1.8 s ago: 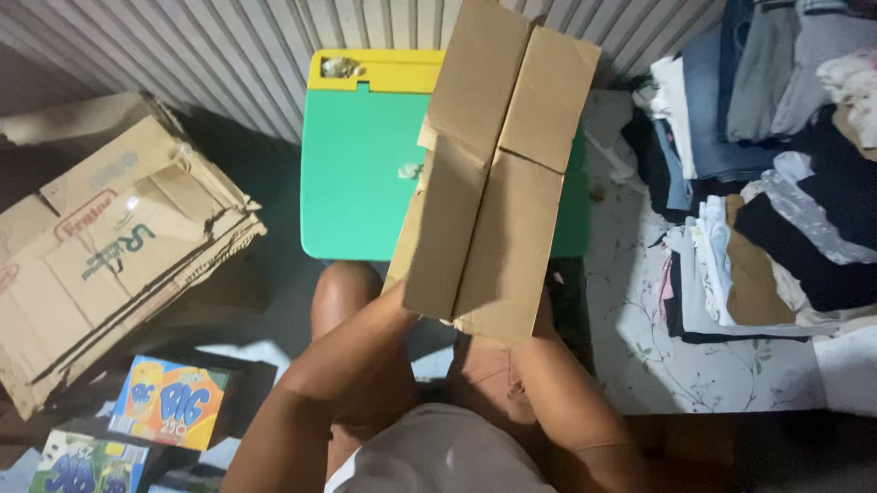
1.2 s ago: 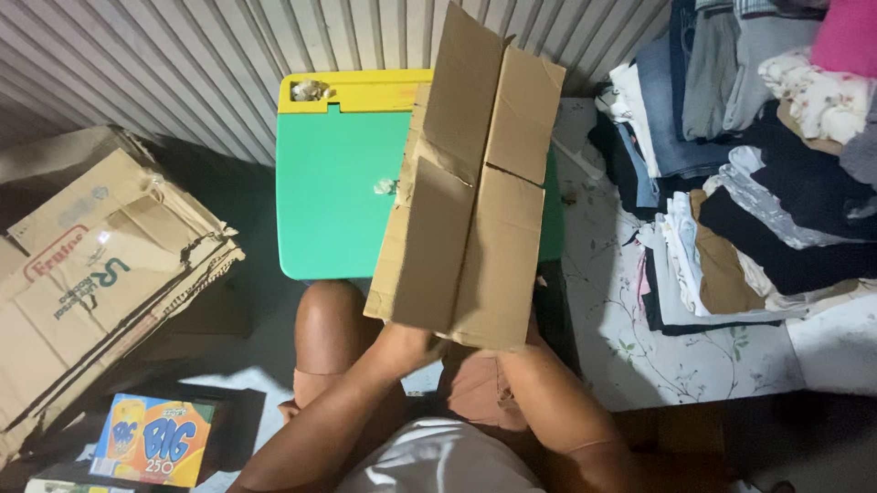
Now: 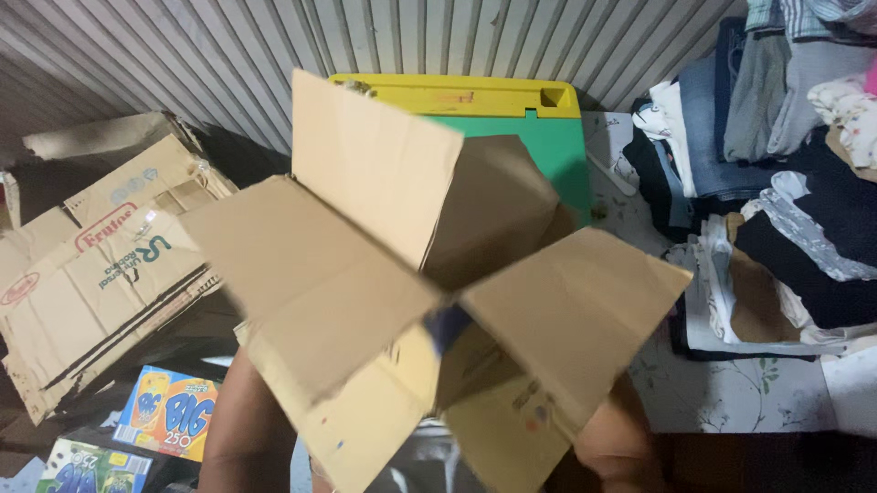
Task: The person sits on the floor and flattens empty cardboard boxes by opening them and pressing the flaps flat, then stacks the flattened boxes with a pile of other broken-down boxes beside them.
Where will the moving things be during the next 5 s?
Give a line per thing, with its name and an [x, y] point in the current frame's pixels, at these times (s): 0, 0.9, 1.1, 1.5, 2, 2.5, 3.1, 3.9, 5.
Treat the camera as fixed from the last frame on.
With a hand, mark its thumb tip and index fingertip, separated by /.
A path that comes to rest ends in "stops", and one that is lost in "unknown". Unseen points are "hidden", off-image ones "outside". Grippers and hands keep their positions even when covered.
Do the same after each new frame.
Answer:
Cookies & Cream cardboard box: [438, 294] [454, 202] [453, 192] [440, 203] [446, 199] [442, 199] stops
left hand: [312, 253]/[307, 237] [308, 226]/[302, 167] [331, 223]/[322, 175] [349, 245]/[356, 213] [433, 173]/[426, 132] [455, 200]/[452, 151] [458, 189]/[450, 149] [449, 189]/[448, 146] [374, 242]/[363, 205]
right hand: [529, 254]/[539, 214] [580, 238]/[585, 211] [557, 217]/[571, 194] [542, 237]/[571, 169] [546, 235]/[537, 193] [461, 214]/[474, 174] [455, 129]/[479, 101] [460, 140]/[488, 113] [462, 147]/[493, 119]

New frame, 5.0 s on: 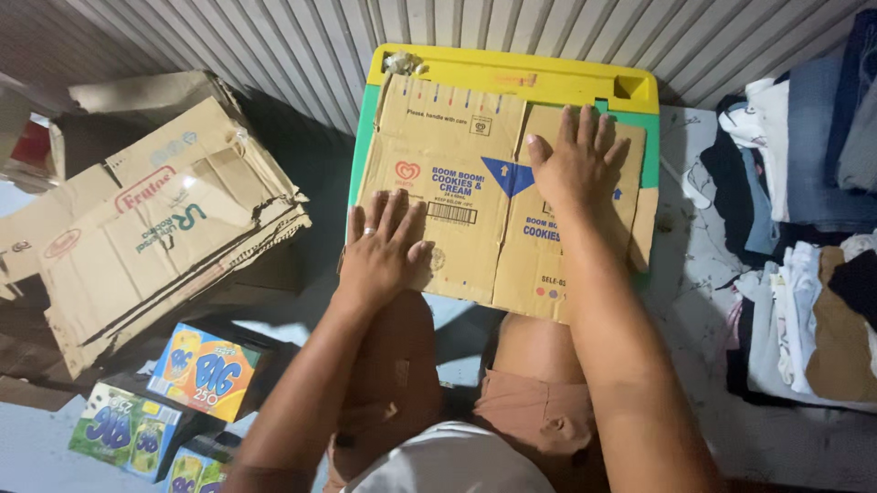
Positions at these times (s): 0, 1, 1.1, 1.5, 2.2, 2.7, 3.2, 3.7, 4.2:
Cookies & Cream cardboard box: [500, 196] [511, 198] [510, 200] [529, 183] [516, 182] [503, 186] [495, 180] [501, 181] [502, 179]
left hand: [425, 243]/[416, 200] [395, 229]/[387, 199] [389, 232]/[376, 191] [385, 219]/[364, 183] [451, 215]/[453, 177] [646, 216]/[671, 196] [651, 229]/[674, 199] [648, 247]/[670, 223] [650, 234]/[662, 217]
right hand: [533, 141]/[573, 108] [606, 269]/[664, 241] [606, 267]/[659, 239] [655, 244]/[679, 218] [617, 237]/[652, 214] [647, 233]/[663, 209] [651, 227]/[654, 206] [658, 226]/[660, 209] [653, 228]/[661, 213]

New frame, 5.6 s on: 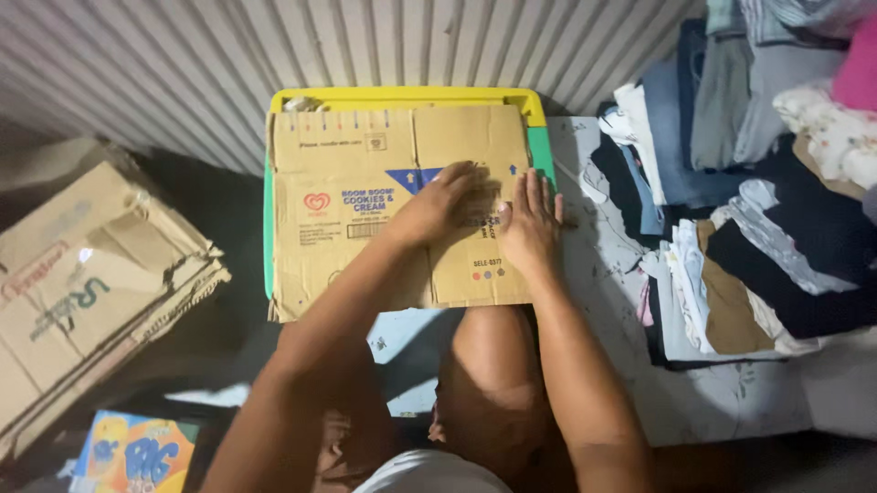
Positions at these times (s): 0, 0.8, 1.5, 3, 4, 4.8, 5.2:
Cookies & Cream cardboard box: [404, 208] [365, 245] [322, 269] outside outside stops
left hand: [472, 225]/[487, 183] [285, 266]/[274, 250] [233, 283]/[230, 283] [87, 369]/[88, 374] outside outside outside
right hand: [503, 206]/[524, 174] [510, 208]/[525, 184] [492, 196]/[486, 176] [203, 250]/[187, 213] [234, 190]/[233, 161] [196, 223]/[175, 193] [216, 459]/[162, 481]

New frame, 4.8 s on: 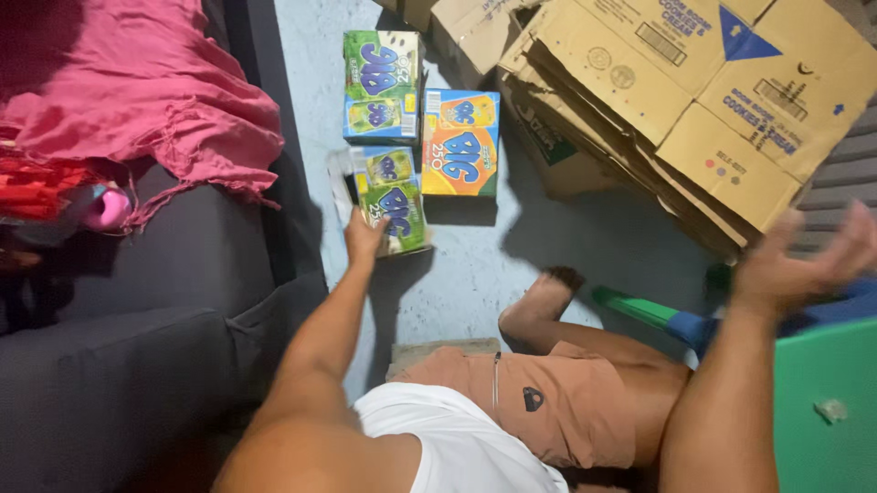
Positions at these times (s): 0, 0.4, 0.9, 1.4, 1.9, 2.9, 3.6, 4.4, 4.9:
green Big 250 juice box: [388, 200] [413, 175] [477, 121] [489, 149] [489, 149] [489, 149] [489, 149] [489, 149] hidden
green Big 250 juice box: [381, 86] [381, 86] [381, 86] [387, 82] [370, 94] [337, 176] [377, 149] [305, 104] [488, 135]
left hand: [390, 216]/[367, 211] [406, 198]/[388, 180] [466, 152]/[438, 125] [377, 113]/[345, 103] [358, 132]/[345, 150] [335, 164]/[289, 151] [301, 188]/[281, 164] [315, 165]/[265, 155] [459, 172]/[435, 155]
right hand: [788, 225]/[849, 211] [506, 277]/[493, 236] [564, 256]/[572, 208] [559, 242]/[568, 197] [551, 240]/[562, 199] [569, 242]/[585, 205] [577, 237]/[595, 202] [583, 233]/[599, 198] [588, 234]/[605, 200]

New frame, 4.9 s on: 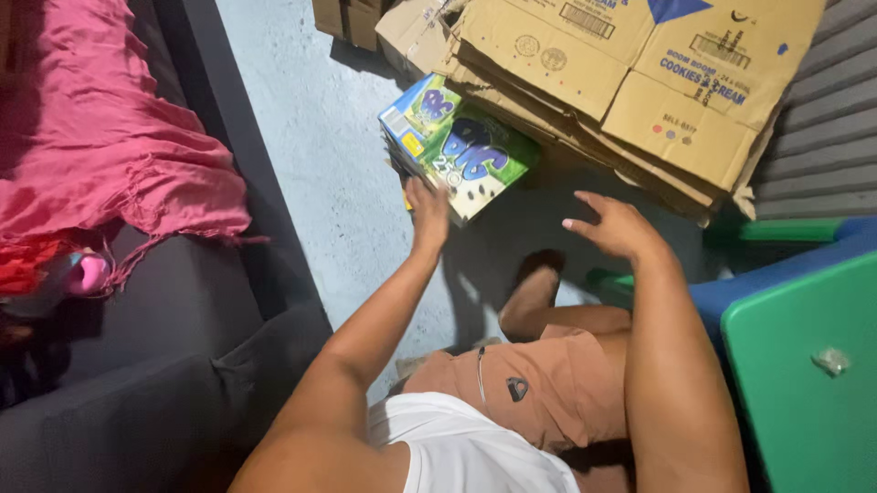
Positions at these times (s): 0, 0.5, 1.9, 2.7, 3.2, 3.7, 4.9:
green Big 250 juice box: [459, 148] [444, 162] stops
plain brown box with handwriting: [415, 34] [415, 34] outside outside outside outside outside
crumpled wad of tape: [830, 362] [830, 362] [830, 362] hidden hidden outside outside
left hand: [439, 187]/[414, 175] [419, 20]/[401, 8] outside [856, 358]/[868, 334] outside [875, 267]/outside [874, 258]/outside
right hand: [569, 229]/[580, 195] [519, 222]/[521, 185] [484, 236]/[468, 185] outside outside outside outside

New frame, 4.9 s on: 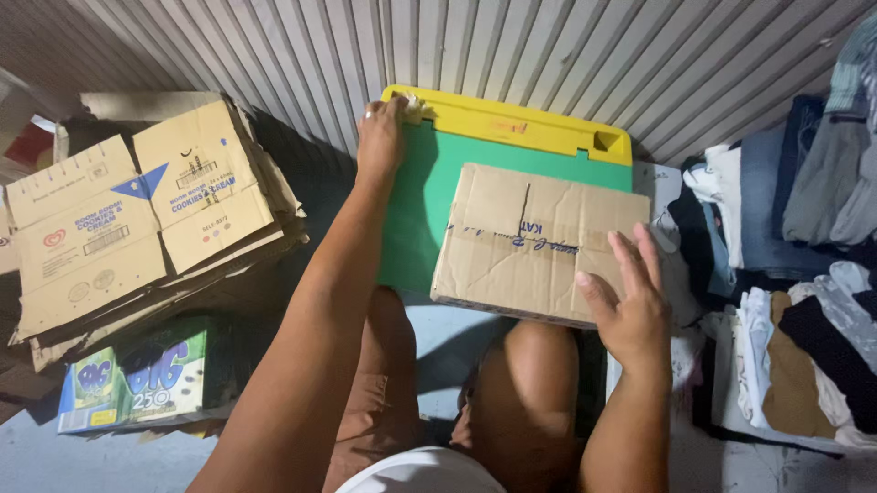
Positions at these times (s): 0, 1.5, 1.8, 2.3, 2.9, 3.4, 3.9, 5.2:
plain brown box with handwriting: [543, 244] [540, 239] [541, 234] [543, 237] [553, 238] [505, 232] [506, 233] [518, 234]
left hand: [395, 121]/[403, 102] [402, 110]/[400, 104] [411, 114]/[402, 94] [384, 118]/[366, 88] [512, 307]/[517, 239] [476, 300]/[451, 213] [529, 301]/[512, 228] [500, 311]/[489, 253]
right hand: [580, 278]/[617, 236] [472, 270]/[490, 243] [472, 273]/[492, 245] [476, 273]/[494, 247] [634, 257]/[633, 246] [548, 275]/[578, 223] [549, 280]/[599, 217] [604, 245]/[616, 247]

